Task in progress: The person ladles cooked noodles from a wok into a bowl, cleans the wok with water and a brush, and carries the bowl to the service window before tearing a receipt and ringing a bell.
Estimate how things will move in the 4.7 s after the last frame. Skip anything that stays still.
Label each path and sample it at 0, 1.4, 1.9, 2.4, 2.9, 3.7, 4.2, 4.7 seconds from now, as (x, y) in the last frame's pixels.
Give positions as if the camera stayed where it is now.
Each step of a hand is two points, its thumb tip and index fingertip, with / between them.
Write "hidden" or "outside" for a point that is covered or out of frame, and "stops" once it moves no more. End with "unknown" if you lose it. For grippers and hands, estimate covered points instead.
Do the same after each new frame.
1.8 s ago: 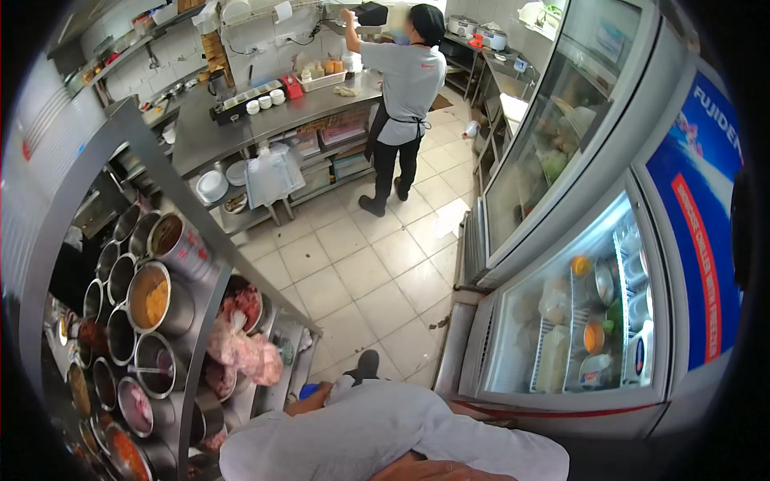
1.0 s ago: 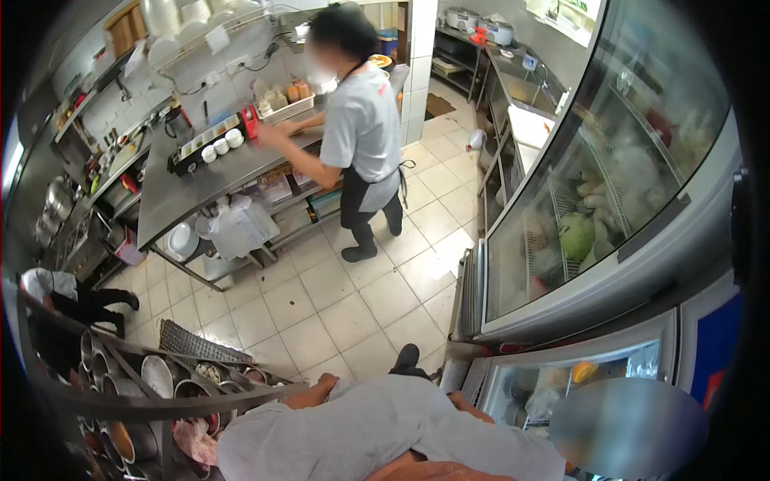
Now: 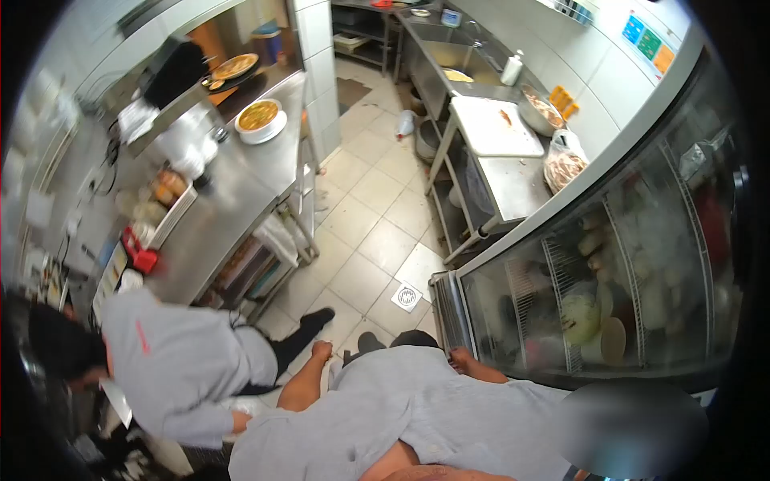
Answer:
white bowl of noodle soup on a plate: (259, 119) (258, 117) (257, 111) (250, 99) (239, 94) stops
left hand: (331, 345)/(330, 346) (257, 142)/(249, 147) (254, 133)/(247, 135) (248, 114)/(241, 116) (237, 107)/(232, 113) (233, 110)/(229, 115) (240, 114)/(241, 116) (255, 106)/(253, 107)
right hand: (448, 351)/(445, 352) (279, 107)/(275, 109) (272, 104)/(270, 106) (263, 93)/(261, 95) (253, 88)/(250, 91) (247, 88)/(244, 90) (271, 81)/(268, 79) (282, 86)/(278, 83)

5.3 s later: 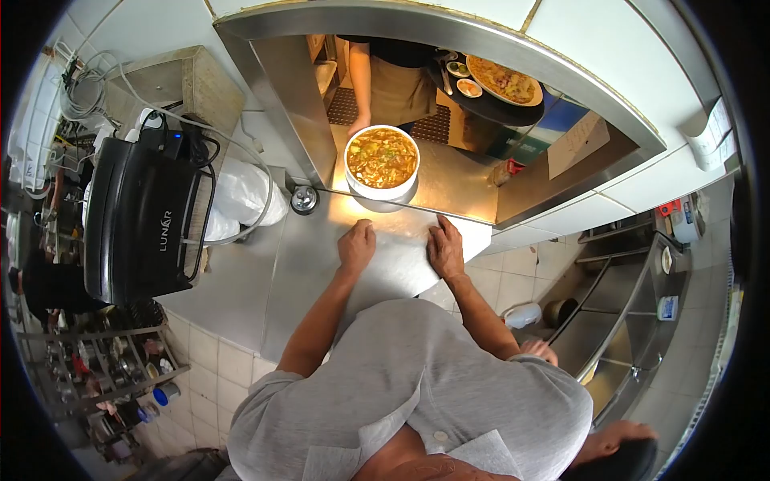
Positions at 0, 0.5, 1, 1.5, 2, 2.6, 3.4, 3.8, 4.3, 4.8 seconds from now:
white paper receipt: (95, 199) (95, 199) (95, 199) (95, 199) (95, 199) (95, 199) (95, 199) (95, 199) (85, 198) (109, 225)

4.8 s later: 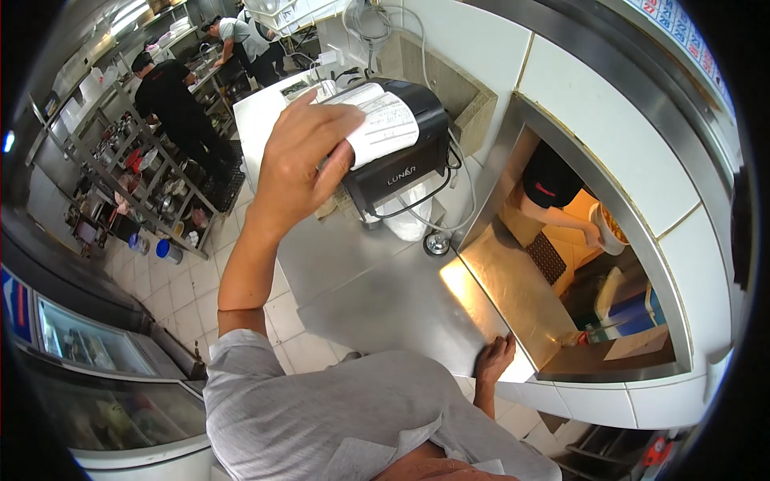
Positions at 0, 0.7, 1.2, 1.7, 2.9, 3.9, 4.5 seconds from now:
left hand: (344, 143)/(356, 120) (354, 173)/(373, 145) (365, 257)/(376, 243) (459, 362)/(475, 338) (534, 385)/(539, 356) (439, 260)/(443, 269) (437, 249)/(441, 263)
right hand: (496, 345)/(502, 339) (495, 346)/(502, 337) (495, 344)/(501, 335) (492, 367)/(503, 358) (509, 457)/(503, 459) (456, 283)/(456, 279) (456, 278)/(456, 277)

